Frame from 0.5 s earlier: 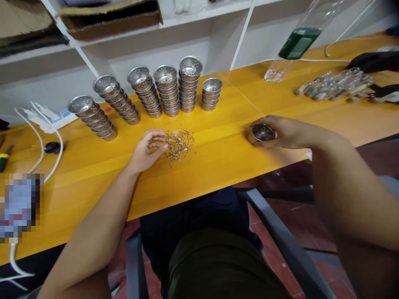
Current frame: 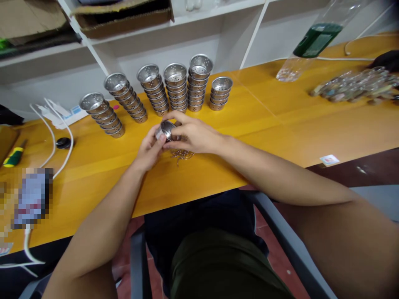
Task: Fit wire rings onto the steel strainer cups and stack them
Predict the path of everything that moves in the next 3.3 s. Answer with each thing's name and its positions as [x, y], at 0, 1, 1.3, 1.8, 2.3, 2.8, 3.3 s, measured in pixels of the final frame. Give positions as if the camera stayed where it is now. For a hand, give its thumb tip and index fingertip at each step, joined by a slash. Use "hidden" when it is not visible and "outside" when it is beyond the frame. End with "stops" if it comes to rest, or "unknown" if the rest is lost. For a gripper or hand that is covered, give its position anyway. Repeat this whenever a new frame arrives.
perforated steel strainer cup: [166, 130] [163, 134] [160, 131] [167, 132] [242, 56] [223, 78] [220, 79]
left hand: [164, 139]/[167, 125] [168, 139]/[165, 127] [153, 124]/[160, 128] [165, 138]/[160, 122] [164, 133]/[163, 127] [166, 136]/[164, 128] [168, 136]/[165, 129]
right hand: [166, 149]/[173, 145] [169, 144]/[178, 135] [181, 130]/[183, 131] [174, 146]/[164, 118] [228, 65]/[238, 48] [216, 89]/[221, 76] [218, 78]/[227, 73]

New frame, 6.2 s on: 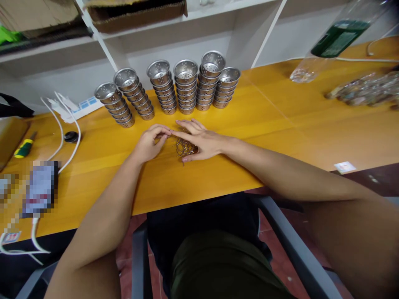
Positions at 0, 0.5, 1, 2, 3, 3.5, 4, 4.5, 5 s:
perforated steel strainer cup: [106, 92] [106, 92] [106, 92] [106, 93] [143, 102] [169, 126] [168, 128] [174, 131] [177, 133]
pile of wire rings: [187, 146] [198, 139] [220, 133] [230, 137] stops
thin wire ring: hidden hidden hidden hidden [210, 122] [206, 113] [206, 122] [185, 118] [180, 127]
left hand: [166, 137]/[170, 135] [158, 132]/[156, 127] [158, 132]/[156, 126] [119, 107]/[90, 93] [154, 109]/[144, 96] [181, 138]/[163, 118] [182, 141]/[164, 118] [188, 144]/[171, 124] [190, 147]/[172, 126]
right hand: [182, 162]/[168, 131] [187, 150]/[179, 132] [211, 139]/[206, 123] [208, 136]/[209, 135] [204, 125]/[211, 120] [210, 110]/[209, 111] [202, 122]/[209, 119] [177, 122]/[188, 123] [173, 124]/[181, 127]

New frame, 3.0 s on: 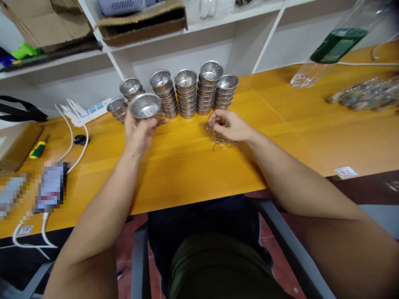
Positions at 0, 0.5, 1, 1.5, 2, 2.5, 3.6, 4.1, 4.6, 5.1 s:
perforated steel strainer cup: [145, 108] [169, 130] [168, 132] [174, 135] [177, 137] [178, 137] [176, 134] stops
thin wire ring: [209, 126] [205, 118] [205, 126] [184, 123] [180, 131] [180, 131] [183, 127] [184, 135] [184, 136] [178, 138]
left hand: [156, 115]/[147, 102] [181, 142]/[165, 123] [182, 144]/[165, 122] [187, 147]/[172, 128] [189, 151]/[173, 130] [189, 151]/[174, 129] [186, 147]/[175, 125] [185, 148]/[177, 127] stops
right hand: [203, 130]/[210, 125] [208, 116]/[208, 116] [202, 126]/[209, 124] [176, 126]/[187, 127] [173, 129]/[182, 131] [177, 129]/[181, 130] [184, 140]/[186, 134] [187, 144]/[188, 138] [185, 144]/[187, 138] [176, 144]/[184, 137]

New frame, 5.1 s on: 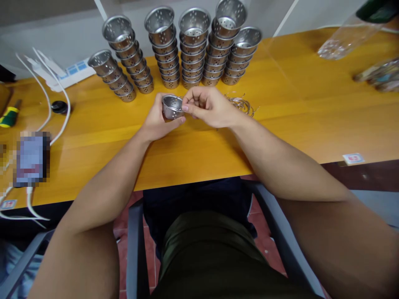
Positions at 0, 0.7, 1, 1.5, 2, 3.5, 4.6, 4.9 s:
perforated steel strainer cup: [173, 107] [174, 108] [173, 106] [169, 101] [170, 104] [173, 103] [114, 109] [102, 110]
left hand: [182, 124]/[174, 100] [184, 123]/[176, 100] [185, 122]/[175, 95] [183, 118]/[170, 87] [182, 122]/[169, 90] [183, 122]/[172, 93] unknown
right hand: [175, 115]/[184, 109] [174, 118]/[184, 111] [176, 116]/[182, 109] [176, 117]/[176, 106] [176, 115]/[176, 111] [174, 111]/[176, 113] [180, 103]/[181, 95] [179, 104]/[181, 97]

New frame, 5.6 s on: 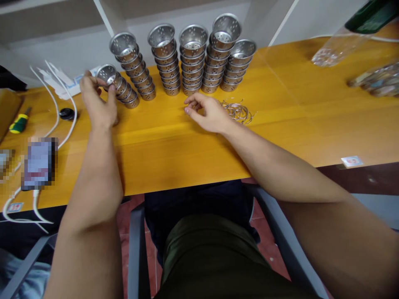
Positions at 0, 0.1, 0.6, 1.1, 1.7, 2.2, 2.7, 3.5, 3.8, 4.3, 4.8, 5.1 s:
perforated steel strainer cup: [107, 75] [106, 75] [106, 76] [106, 77] [104, 84] [103, 78] [86, 81] [152, 96] [168, 106] [168, 105] [165, 106] [163, 106]
stack of steel strainer cups: [124, 92] [124, 92] [125, 92] [125, 92] [121, 103] [123, 100] [116, 88] stops
thin wire ring: hidden hidden hidden hidden hidden hidden hidden hidden hidden [211, 104] [204, 99] [197, 100]
right hand: [180, 111]/[182, 106] [180, 112]/[182, 107] [179, 113]/[181, 108] [180, 114]/[181, 109] [179, 117]/[181, 113] [179, 117]/[180, 114] [180, 117]/[180, 114] [219, 102]/[222, 102] [202, 102]/[211, 104] [202, 111]/[209, 105] [201, 105]/[199, 99] [188, 103]/[192, 101]

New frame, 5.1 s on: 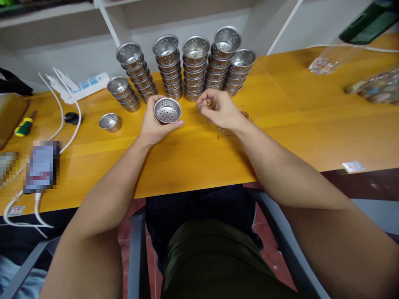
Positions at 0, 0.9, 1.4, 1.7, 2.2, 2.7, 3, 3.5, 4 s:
perforated steel strainer cup: [167, 111] [180, 119] [176, 117] [177, 119] [177, 119] [173, 112] stops
thin wire ring: [199, 105] [184, 117] [184, 118] [182, 121] [182, 122] [179, 112] [177, 112] stops
left hand: [184, 125]/[168, 97] [190, 139]/[179, 108] [187, 129]/[179, 111] [188, 135]/[180, 111] [188, 135]/[181, 110] [186, 130]/[173, 99] [184, 130]/[171, 98] [186, 129]/[175, 95] [187, 130]/[176, 96]
right hand: [191, 108]/[195, 106] [186, 118]/[182, 116] [182, 120]/[184, 119] [185, 128]/[186, 121] [186, 131]/[187, 121] [182, 122]/[180, 110] [180, 128]/[177, 112] [179, 130]/[175, 116] [179, 132]/[171, 118]

